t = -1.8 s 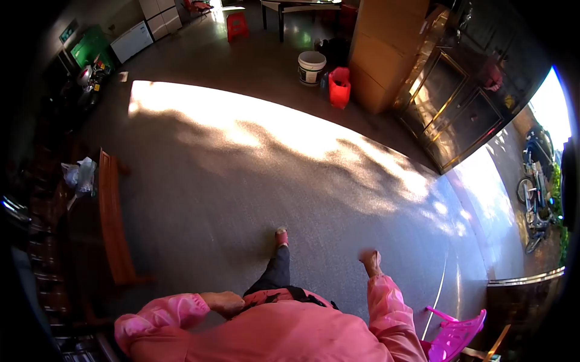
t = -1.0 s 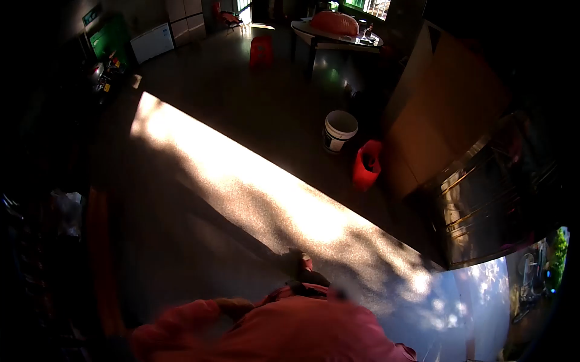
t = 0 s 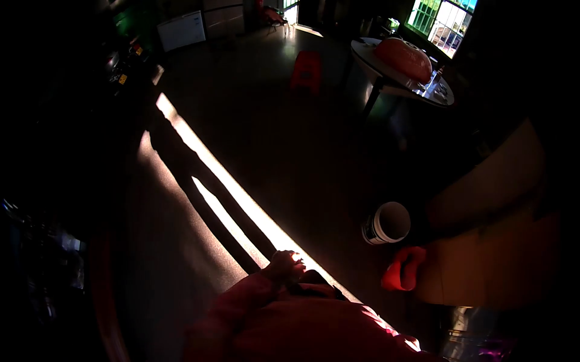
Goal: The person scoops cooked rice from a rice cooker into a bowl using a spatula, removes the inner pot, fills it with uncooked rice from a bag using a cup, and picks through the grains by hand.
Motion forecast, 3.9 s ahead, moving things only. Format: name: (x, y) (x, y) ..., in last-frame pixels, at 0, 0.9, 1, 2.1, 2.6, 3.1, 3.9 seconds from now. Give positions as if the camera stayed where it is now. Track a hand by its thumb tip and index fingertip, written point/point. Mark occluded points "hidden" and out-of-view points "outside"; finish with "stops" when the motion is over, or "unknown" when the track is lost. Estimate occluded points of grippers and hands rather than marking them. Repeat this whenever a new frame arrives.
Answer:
left hand: (305, 269)/(298, 263) (215, 191)/(213, 196) (214, 171)/(211, 176) (242, 68)/(242, 70) (262, 31)/(261, 32) (279, 35)/(277, 35) unknown
right hand: (361, 304)/(361, 307) (296, 107)/(297, 111) (291, 108)/(293, 112) (290, 45)/(290, 47) (299, 51)/(299, 53) (301, 41)/(301, 42) (280, 38)/(278, 39)

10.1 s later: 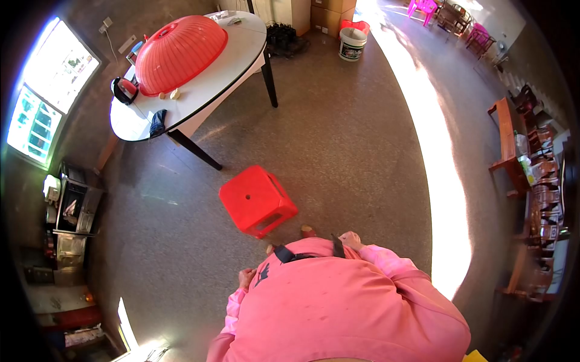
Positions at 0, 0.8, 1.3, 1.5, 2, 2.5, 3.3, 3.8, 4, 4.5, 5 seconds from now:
right hand: (341, 239)/(342, 243) (336, 240)/(338, 241) (338, 240)/(340, 242) (340, 239)/(340, 241) (338, 235)/(338, 238) (335, 233)/(335, 235) (333, 228)/(334, 231) (334, 229)/(335, 232) (331, 228)/(333, 230) (336, 235)/(337, 239) (333, 232)/(333, 236)

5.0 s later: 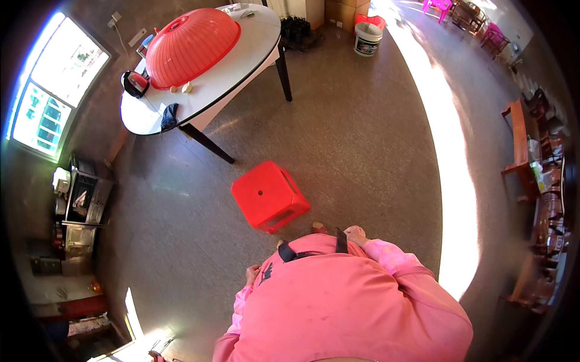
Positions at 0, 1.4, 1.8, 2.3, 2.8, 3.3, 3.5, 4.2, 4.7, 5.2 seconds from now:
left hand: (262, 267)/(263, 268) (272, 265)/(273, 267) (272, 264)/(274, 266) (271, 265)/(272, 266) (271, 265)/(272, 265) (274, 266)/(274, 268) (275, 266)/(275, 269) (283, 239)/(282, 247) (275, 255)/(274, 263) (271, 259)/(270, 264)

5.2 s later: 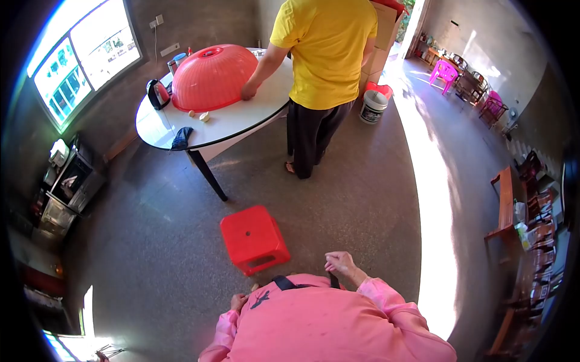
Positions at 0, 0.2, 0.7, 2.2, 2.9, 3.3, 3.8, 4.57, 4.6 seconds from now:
left hand: (249, 295)/(246, 300) (248, 292)/(246, 296) (247, 293)/(246, 297) (249, 295)/(246, 299) (263, 291)/(262, 293) (268, 298)/(270, 300) (269, 295)/(271, 297) (259, 297)/(256, 299) (259, 297)/(256, 299)
right hand: (329, 257)/(326, 255) (323, 265)/(321, 264) (321, 268)/(320, 267) (473, 133)/(470, 131) (339, 247)/(337, 248) (337, 258)/(334, 258) (339, 271)/(339, 276) (343, 277)/(341, 281) (344, 277)/(341, 281)

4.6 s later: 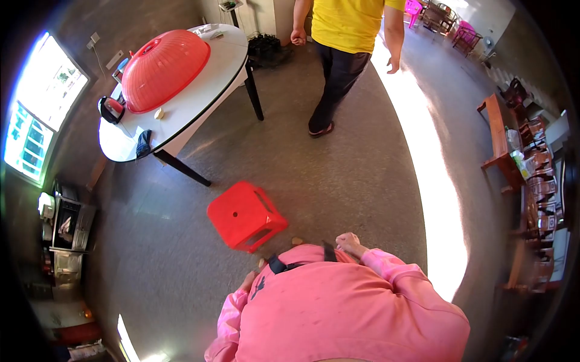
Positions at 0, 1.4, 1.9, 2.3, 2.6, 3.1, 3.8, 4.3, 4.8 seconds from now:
left hand: (262, 277)/(260, 279) (254, 311)/(254, 311) (230, 343)/(230, 345) (226, 324)/(231, 324) (214, 332)/(217, 331) (183, 339)/(187, 338) (130, 345)/(132, 346) (109, 332)/(112, 332) (109, 331)/(111, 332)
right hand: (338, 240)/(337, 245) (289, 252)/(290, 253) (248, 269)/(253, 270) (216, 272)/(222, 271) (179, 269)/(186, 266) (119, 301)/(123, 300) (110, 290)/(113, 291) (97, 283)/(97, 282) (78, 301)/(80, 300)

